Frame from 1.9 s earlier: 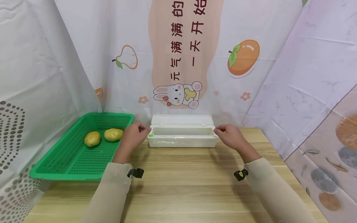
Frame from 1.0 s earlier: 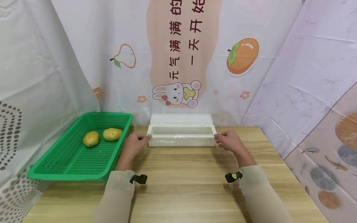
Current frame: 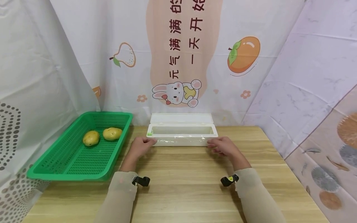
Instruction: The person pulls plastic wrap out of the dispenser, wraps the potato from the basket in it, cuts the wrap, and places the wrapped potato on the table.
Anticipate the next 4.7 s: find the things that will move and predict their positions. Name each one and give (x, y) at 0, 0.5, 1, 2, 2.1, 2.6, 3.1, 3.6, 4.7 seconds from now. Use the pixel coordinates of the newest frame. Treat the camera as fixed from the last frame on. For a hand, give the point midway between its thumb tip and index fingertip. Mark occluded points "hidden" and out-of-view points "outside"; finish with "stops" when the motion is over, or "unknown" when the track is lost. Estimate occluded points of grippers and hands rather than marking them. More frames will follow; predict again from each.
clear plastic wrap sheet: (182, 139) (181, 140) (181, 137) (182, 132) (182, 131) (182, 131) (182, 130) (182, 129) (182, 126)
left hand: (153, 142) (151, 142) (150, 140) (150, 130) (151, 130) (150, 130) (150, 127) (149, 124) (148, 122)
right hand: (207, 144) (207, 143) (208, 140) (210, 131) (210, 131) (211, 129) (212, 127) (213, 123) (214, 119)

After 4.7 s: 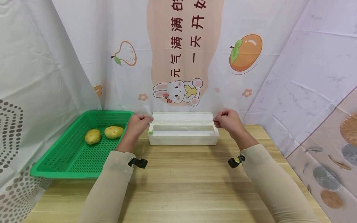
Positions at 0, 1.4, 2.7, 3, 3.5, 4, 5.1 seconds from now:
clear plastic wrap sheet: (183, 125) (183, 122) (184, 121) (184, 120) (184, 119) (184, 117) (184, 116)
left hand: (149, 120) (148, 116) (149, 110) (147, 109) (147, 107) (145, 104) (147, 98)
right hand: (215, 118) (217, 113) (221, 108) (221, 107) (221, 103) (222, 100) (223, 96)

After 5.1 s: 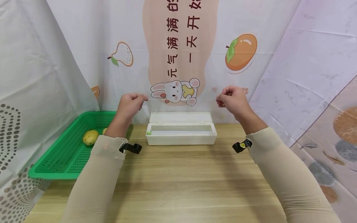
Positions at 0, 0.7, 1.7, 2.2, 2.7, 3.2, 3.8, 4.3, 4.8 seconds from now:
clear plastic wrap sheet: (181, 115) (181, 114) (182, 113) (182, 112) (182, 111) (182, 110) (182, 109) stops
left hand: (144, 98) (144, 96) (144, 92) (143, 89) (142, 87) (141, 84) (140, 82) (139, 78) (138, 75)
right hand: (219, 95) (220, 93) (222, 89) (223, 86) (223, 84) (225, 80) (226, 79) (227, 75) (230, 73)

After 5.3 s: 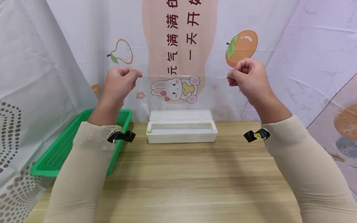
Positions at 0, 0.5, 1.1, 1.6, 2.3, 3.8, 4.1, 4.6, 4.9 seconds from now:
clear plastic wrap sheet: (184, 104) (183, 107) (185, 120) (185, 141) (183, 158) (184, 165) stops
left hand: (137, 73) (137, 80) (138, 105) (141, 144) (140, 192) (146, 199) (144, 195) (144, 196) (149, 177)
right hand: (232, 71) (233, 80) (237, 106) (235, 147) (227, 188) (223, 194) stops

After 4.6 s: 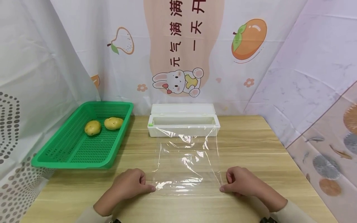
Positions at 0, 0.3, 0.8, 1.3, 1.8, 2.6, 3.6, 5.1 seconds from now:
yellow potato: (114, 123) (114, 123) (114, 123) (114, 123) (114, 123) (114, 124) (116, 123) (111, 107)
left hand: (146, 190) (150, 172) (123, 120) (107, 95) (105, 103) (108, 121) (109, 125) (101, 105)

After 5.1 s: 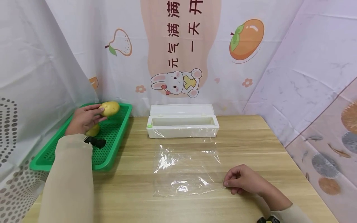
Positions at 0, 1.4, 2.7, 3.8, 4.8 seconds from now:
yellow potato: (109, 108) (133, 95) (170, 138) (189, 162) (188, 163)
left hand: (99, 107) (121, 95) (161, 138) (181, 160) (180, 162)

